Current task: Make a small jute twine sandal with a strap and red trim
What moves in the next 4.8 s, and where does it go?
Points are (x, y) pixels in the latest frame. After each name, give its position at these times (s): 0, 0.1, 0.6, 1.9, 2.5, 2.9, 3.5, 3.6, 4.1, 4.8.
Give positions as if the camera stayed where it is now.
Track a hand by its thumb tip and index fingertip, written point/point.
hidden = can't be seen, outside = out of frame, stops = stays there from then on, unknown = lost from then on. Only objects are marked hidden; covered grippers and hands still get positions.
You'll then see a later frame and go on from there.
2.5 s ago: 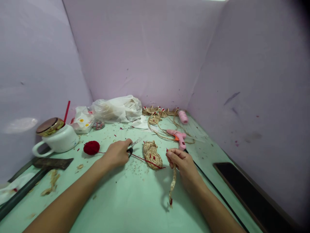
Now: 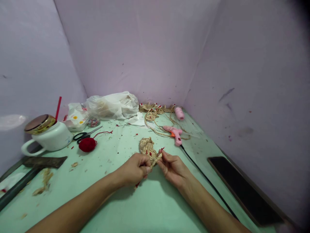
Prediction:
braided jute strap with red ends: (152, 164) (152, 164) (157, 154) (156, 159) (149, 170) (147, 162) (145, 160) (146, 159) (147, 139) (148, 140)
left hand: (152, 171)/(148, 172) (153, 169)/(149, 170) (140, 144)/(141, 159) (146, 161)/(143, 166) (146, 161)/(147, 163) (142, 147)/(144, 154) (143, 148)/(137, 156) (140, 145)/(134, 153) (140, 133)/(137, 136) (138, 143)/(143, 144)
right hand: (159, 151)/(160, 152) (160, 150)/(161, 151) (170, 144)/(169, 142) (165, 149)/(166, 148) (153, 166)/(159, 179) (153, 163)/(154, 174) (152, 164)/(151, 176) (152, 163)/(154, 175) (158, 142)/(156, 143) (157, 143)/(153, 144)

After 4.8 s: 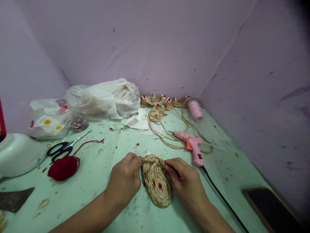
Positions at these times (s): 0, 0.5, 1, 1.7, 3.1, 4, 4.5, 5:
braided jute strap with red ends: (153, 159) (154, 160) (154, 161) (154, 161) (158, 174) (176, 170) (169, 180) (167, 181)
small jute twine sandal: (156, 182) (156, 186) (157, 188) (156, 187) (152, 212) (152, 204) (154, 221) (157, 222)
left hand: (139, 164)/(147, 164) (144, 167)/(147, 166) (144, 169)/(146, 165) (141, 169)/(146, 164) (146, 186)/(150, 172) (147, 180)/(145, 169) (154, 190)/(156, 182) (152, 192)/(153, 193)
right hand: (167, 166)/(161, 166) (166, 175)/(159, 172) (166, 176)/(161, 174) (166, 177)/(164, 179) (160, 174)/(155, 177) (170, 178)/(169, 180) (162, 187)/(161, 186) (155, 197)/(156, 194)

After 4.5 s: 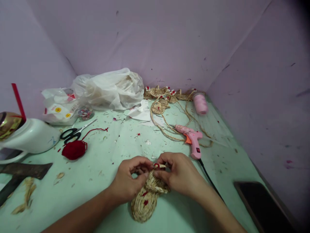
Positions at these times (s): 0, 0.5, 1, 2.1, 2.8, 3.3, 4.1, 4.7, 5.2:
braided jute strap with red ends: (164, 166) (162, 167) (153, 172) (153, 177) (158, 172) (160, 175) (158, 178) (163, 173) (159, 181)
small jute twine sandal: (147, 196) (149, 197) (145, 209) (148, 205) (145, 210) (145, 218) (147, 225) (147, 214) (147, 227)
left hand: (150, 173)/(152, 168) (148, 175)/(149, 176) (137, 186)/(142, 184) (144, 183)/(145, 180) (144, 187)/(147, 184) (143, 190)/(149, 193) (148, 198)/(143, 199) (140, 192)/(145, 199) (145, 205)/(141, 206)
right hand: (157, 172)/(157, 171) (149, 179)/(151, 176) (144, 187)/(144, 174) (148, 183)/(147, 185) (145, 193)/(152, 186) (147, 199)/(152, 186) (148, 201)/(152, 184) (150, 196)/(157, 179) (147, 205)/(152, 189)

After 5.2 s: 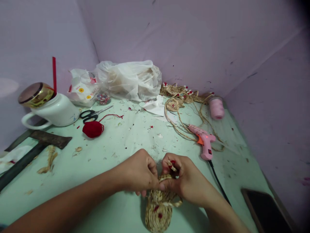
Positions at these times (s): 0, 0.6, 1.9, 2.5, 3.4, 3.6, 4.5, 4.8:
braided jute strap with red ends: (174, 169) (176, 158) (175, 161) (171, 163) (176, 158) (169, 160) (169, 164) (170, 161)
small jute twine sandal: (160, 205) (155, 188) (155, 188) (155, 187) (160, 181) (159, 181) (161, 187) (162, 183)
left hand: (159, 187)/(155, 187) (155, 167)/(153, 170) (158, 166)/(158, 173) (150, 137)/(140, 148) (154, 166)/(155, 169) (155, 165)/(155, 167) (157, 174)/(158, 173) (150, 165)/(150, 162)
right hand: (160, 188)/(166, 174) (159, 171)/(170, 164) (160, 171)/(162, 172) (158, 172)/(159, 175) (172, 153)/(172, 164) (167, 159)/(163, 163) (162, 170)/(163, 168) (166, 169)/(167, 165)

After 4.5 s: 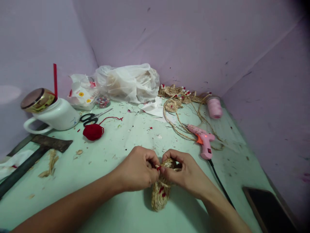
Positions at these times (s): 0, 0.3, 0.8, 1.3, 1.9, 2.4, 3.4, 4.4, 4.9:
left hand: (157, 174)/(158, 174) (150, 166)/(150, 162) (156, 172)/(157, 171) (159, 174)/(160, 172) (161, 174)/(161, 173) (161, 173)/(161, 171) (162, 165)/(158, 166) (157, 161)/(154, 161) (155, 160)/(156, 161)
right hand: (162, 171)/(163, 168) (165, 169)/(167, 165) (162, 170)/(164, 168) (166, 172)/(168, 168) (163, 173)/(165, 168) (166, 174)/(164, 168) (162, 174)/(161, 168) (161, 169)/(157, 162) (164, 169)/(162, 165)

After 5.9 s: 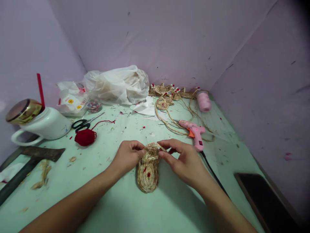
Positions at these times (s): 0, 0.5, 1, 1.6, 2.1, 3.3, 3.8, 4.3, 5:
braided jute strap with red ends: (157, 146) (154, 146) (156, 143) (164, 149) (166, 137) (166, 146) (161, 159) (156, 159) (154, 157)
small jute twine sandal: (148, 169) (150, 164) (153, 160) (156, 166) (156, 165) (151, 180) (150, 184) stops
left hand: (147, 152)/(147, 152) (146, 148)/(144, 146) (147, 147)/(146, 143) (150, 153)/(149, 150) (151, 151)/(148, 149) (153, 155)/(150, 161) (151, 157)/(151, 163) (147, 158)/(149, 162) (149, 158)/(150, 159)
right hand: (161, 152)/(156, 145) (160, 159)/(161, 155) (159, 155)/(158, 154) (171, 156)/(167, 159) (177, 143)/(173, 140) (174, 134)/(172, 140) (167, 150)/(163, 148) (160, 157)/(156, 157) (158, 159)/(156, 162)

